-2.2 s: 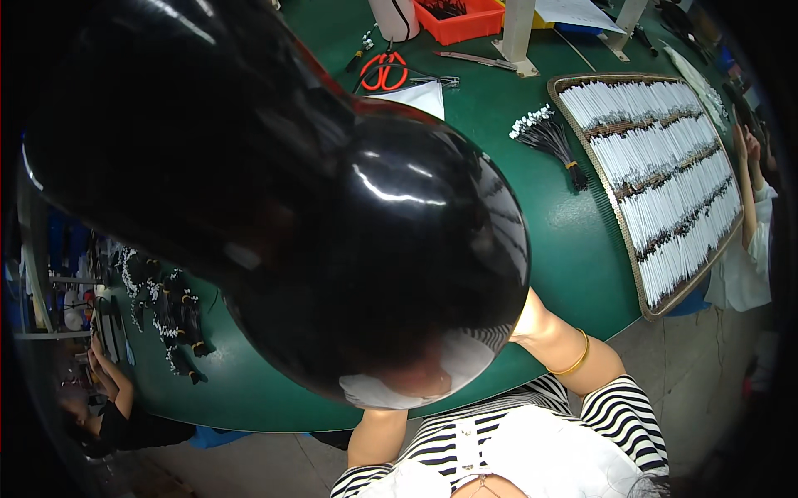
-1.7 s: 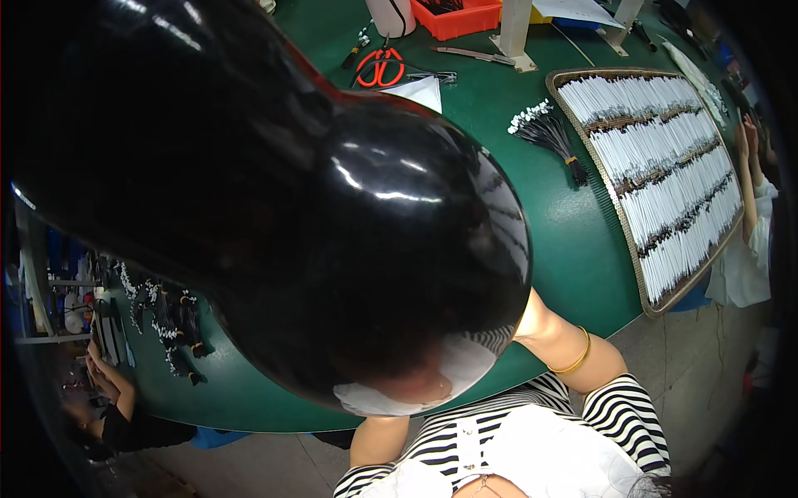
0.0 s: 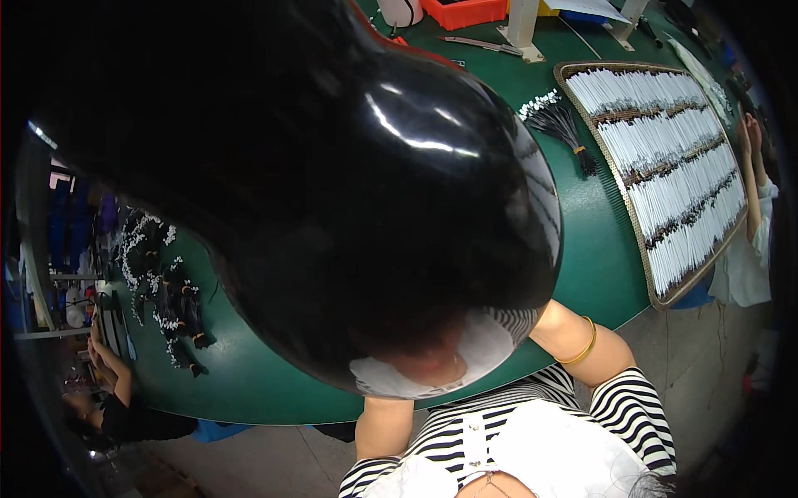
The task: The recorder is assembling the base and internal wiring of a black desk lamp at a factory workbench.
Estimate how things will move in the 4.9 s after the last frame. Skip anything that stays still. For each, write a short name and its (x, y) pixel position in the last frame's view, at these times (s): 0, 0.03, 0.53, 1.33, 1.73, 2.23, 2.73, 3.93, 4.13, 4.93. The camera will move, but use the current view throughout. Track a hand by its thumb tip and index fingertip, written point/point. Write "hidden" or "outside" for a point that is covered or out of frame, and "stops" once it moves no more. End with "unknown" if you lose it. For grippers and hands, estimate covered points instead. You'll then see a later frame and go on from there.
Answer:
left hand: (405, 305)/(417, 303) (403, 307)/(415, 307) (403, 310)/(420, 298) (400, 312)/(401, 299) (406, 313)/(398, 288) (417, 308)/(413, 293) (414, 307)/(406, 283) (420, 306)/(411, 284) (416, 306)/(408, 286) (405, 315)/(402, 294)
right hand: (439, 292)/(433, 296) (438, 293)/(431, 297) (439, 298)/(431, 299) (440, 315)/(432, 302) (446, 292)/(434, 282) (447, 291)/(432, 282) (443, 288)/(433, 283) (447, 290)/(435, 283) (443, 292)/(432, 290) (438, 300)/(423, 299)

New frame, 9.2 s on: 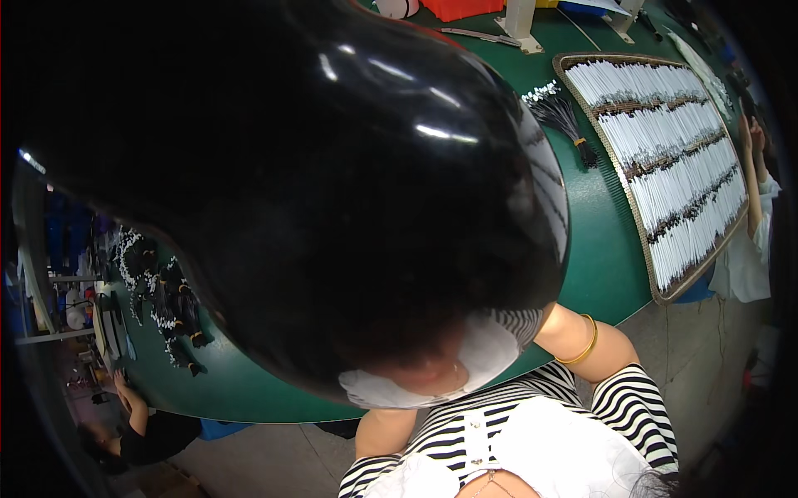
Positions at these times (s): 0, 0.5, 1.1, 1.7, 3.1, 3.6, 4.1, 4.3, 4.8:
left hand: (415, 303)/(401, 282) (413, 303)/(399, 284) (426, 307)/(408, 277) (433, 311)/(411, 280) (422, 302)/(405, 277) (423, 301)/(403, 270) (413, 308)/(395, 277) (419, 310)/(398, 277) (438, 311)/(420, 280)
right hand: (440, 289)/(437, 274) (437, 284)/(432, 271) (453, 285)/(442, 266) (434, 299)/(430, 285) (443, 285)/(433, 270) (445, 271)/(431, 272) (448, 276)/(433, 265) (440, 300)/(429, 279) (442, 292)/(432, 272)

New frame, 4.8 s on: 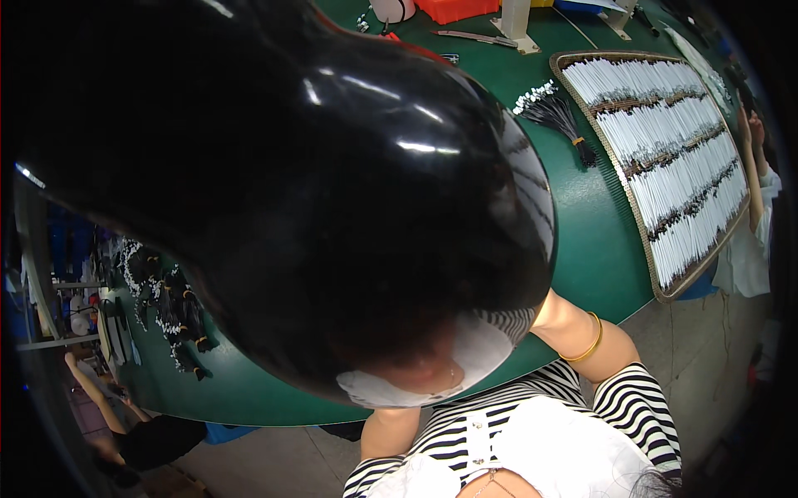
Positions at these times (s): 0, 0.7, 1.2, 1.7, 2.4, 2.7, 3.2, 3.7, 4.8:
left hand: (439, 312)/(420, 283) (425, 309)/(406, 277) (413, 308)/(396, 284) (415, 308)/(398, 287) (411, 312)/(401, 297) (413, 311)/(398, 290) (428, 304)/(397, 267) (427, 306)/(392, 272) (424, 306)/(386, 281)
right hand: (442, 294)/(431, 274) (440, 296)/(426, 278) (444, 291)/(429, 270) (443, 295)/(431, 284) (437, 301)/(418, 296) (438, 300)/(421, 292) (447, 287)/(427, 266) (439, 288)/(425, 270) (447, 273)/(434, 273)

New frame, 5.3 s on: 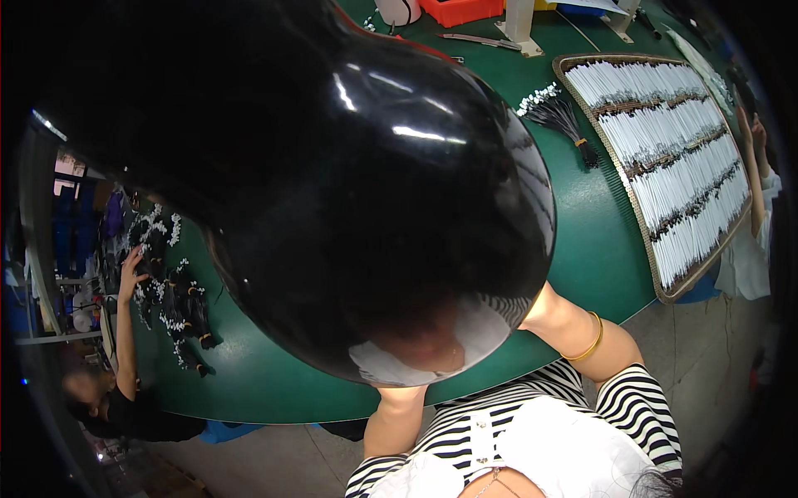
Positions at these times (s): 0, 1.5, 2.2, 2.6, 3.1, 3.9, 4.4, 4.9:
left hand: (424, 302)/(400, 285) (419, 302)/(388, 268) (425, 306)/(398, 272) (432, 307)/(406, 275) (432, 306)/(410, 277) (431, 309)/(411, 284) (428, 301)/(406, 276) (436, 304)/(426, 288)
right hand: (450, 267)/(426, 260) (453, 286)/(456, 265) (449, 294)/(443, 278) (451, 295)/(441, 270) (449, 290)/(435, 275) (445, 297)/(435, 283) (449, 289)/(436, 264) (459, 291)/(446, 257)

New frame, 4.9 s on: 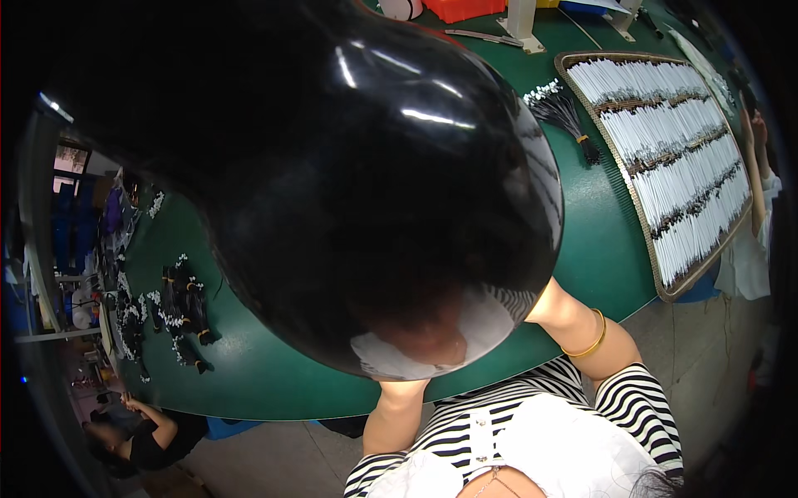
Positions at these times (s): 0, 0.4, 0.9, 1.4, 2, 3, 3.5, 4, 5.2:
right hand: (463, 285)/(449, 251) (464, 298)/(454, 262) (466, 294)/(453, 270) (452, 293)/(439, 269) (459, 280)/(446, 272) (465, 282)/(452, 269) (458, 289)/(441, 278) stops

